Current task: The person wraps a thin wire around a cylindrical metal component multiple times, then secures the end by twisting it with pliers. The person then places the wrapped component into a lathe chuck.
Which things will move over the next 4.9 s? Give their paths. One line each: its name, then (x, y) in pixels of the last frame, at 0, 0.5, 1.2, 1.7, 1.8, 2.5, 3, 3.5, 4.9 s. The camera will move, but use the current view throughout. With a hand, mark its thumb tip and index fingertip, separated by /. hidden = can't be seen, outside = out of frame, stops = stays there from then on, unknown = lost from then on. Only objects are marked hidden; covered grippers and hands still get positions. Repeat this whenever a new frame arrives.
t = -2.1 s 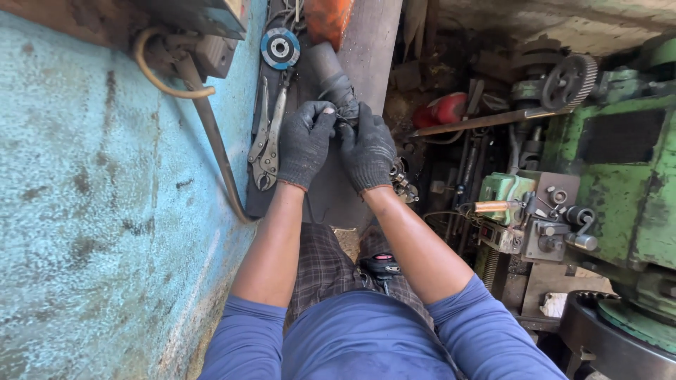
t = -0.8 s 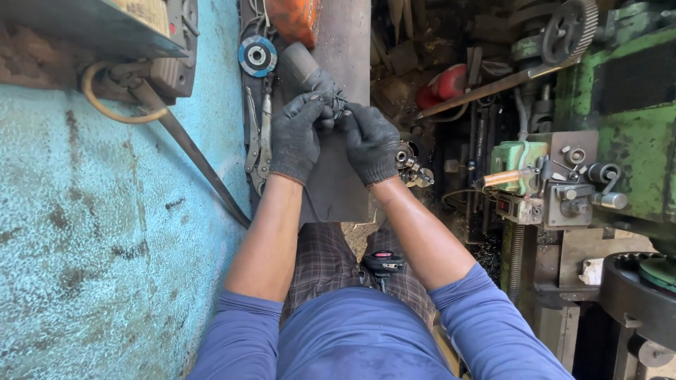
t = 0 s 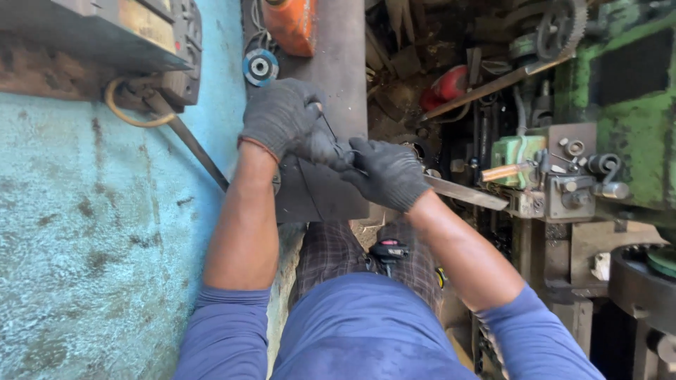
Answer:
wrapped metal cylinder with long flat bar: (319, 148) (492, 158) (543, 224) (580, 204) (571, 210) (575, 210) (619, 182) (633, 202) (612, 215)
thin dark wire: (330, 128) (536, 192) (534, 236) (578, 190) (575, 198) (560, 242) (597, 241) (601, 258) (642, 307)
left hand: (320, 102)/(317, 104) (372, 191)/(361, 202) (474, 137)/(475, 140) (525, 160)/(507, 175) (530, 179)/(499, 204) (551, 240)/(512, 226) (561, 255)/(578, 249) (574, 263)/(588, 255) (605, 308)/(608, 312)
right hand: (344, 173)/(349, 142) (487, 207)/(520, 175) (536, 271)/(562, 234) (569, 259)/(586, 229) (562, 264)/(594, 227) (562, 271)/(645, 236) (600, 231)/(595, 208) (617, 247)/(604, 261) (618, 255)/(606, 254)

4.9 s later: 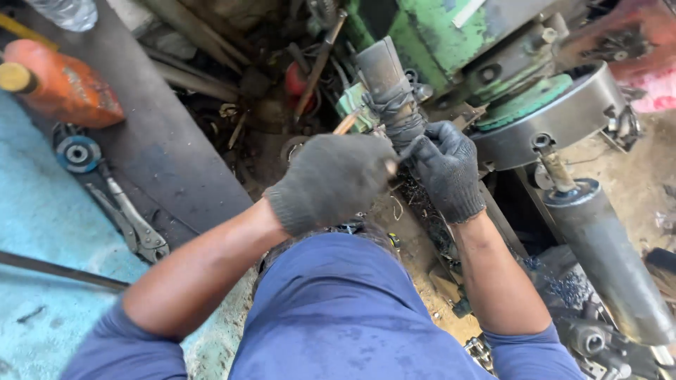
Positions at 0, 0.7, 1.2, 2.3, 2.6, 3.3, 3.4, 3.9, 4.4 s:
wrapped metal cylinder with long flat bar: (394, 103) (383, 116) (316, 223) (402, 109) (425, 105) (455, 111) (421, 147) (362, 116) (379, 109)
thin dark wire: (408, 149) (362, 164) (356, 204) (380, 169) (389, 179) (401, 179) (380, 183) (394, 172) (410, 158)
left hand: (390, 164)/(396, 167) (344, 159)/(342, 158) (362, 135)/(341, 136) (339, 183)/(344, 185) (351, 197)/(351, 207) (342, 185)/(342, 187) (336, 167)/(330, 167) (403, 160)/(398, 167) (400, 167)/(395, 162)
right hand: (413, 127)/(412, 133) (412, 159)/(402, 153) (355, 249)/(354, 219) (416, 142)/(414, 153) (421, 144)/(433, 141) (462, 152)/(455, 156) (440, 196)/(437, 178) (383, 168)/(403, 160) (391, 155)/(405, 140)

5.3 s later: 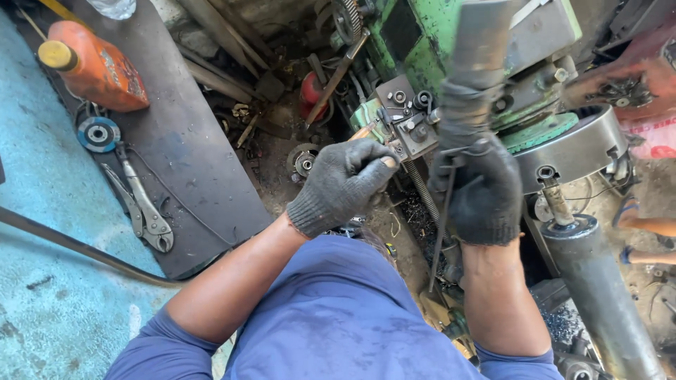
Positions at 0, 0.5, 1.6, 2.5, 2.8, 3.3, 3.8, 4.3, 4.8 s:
wrapped metal cylinder with long flat bar: (470, 93) (452, 107) (447, 105) (418, 117) (403, 118) (390, 113) (394, 114) (397, 177) (539, 290)
thin dark wire: (446, 153) (449, 164) (441, 152) (422, 156) (418, 153) (407, 143) (401, 143) (415, 177) (563, 286)
left hand: (389, 160)/(395, 165) (431, 168)/(435, 158) (423, 153)/(424, 139) (403, 153)/(406, 131) (402, 162)/(403, 157) (388, 150)/(389, 150) (379, 117)/(373, 117) (390, 200)/(400, 168) (527, 324)/(507, 269)
right hand: (459, 141)/(455, 147) (452, 149)/(447, 147) (447, 152)/(434, 152) (444, 147)/(424, 171) (460, 144)/(416, 161) (411, 165)/(418, 165) (408, 157)/(414, 149) (505, 199)/(517, 179) (616, 331)/(556, 279)

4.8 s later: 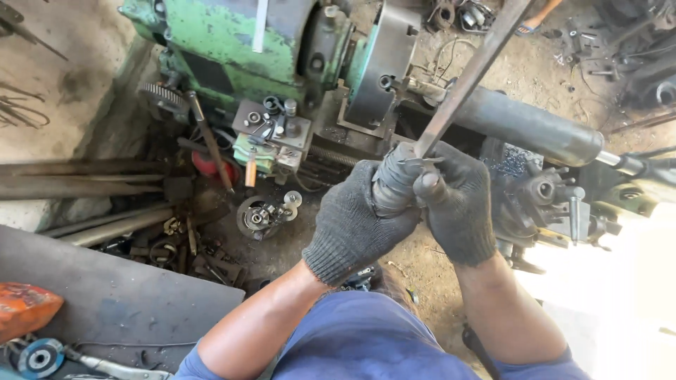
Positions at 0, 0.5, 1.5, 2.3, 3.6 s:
wrapped metal cylinder with long flat bar: (397, 179) (536, 182) (560, 188) (573, 237) outside
thin dark wire: (407, 164) (545, 172) (572, 184) hidden hidden
left hand: (417, 206)/(386, 179) (549, 208)/(504, 185) (571, 208)/(549, 181) (566, 197)/(581, 143) outside
right hand: (419, 174)/(398, 163) (531, 199)/(538, 160) (568, 196)/(581, 167) (543, 223)/(566, 220) outside/(654, 258)

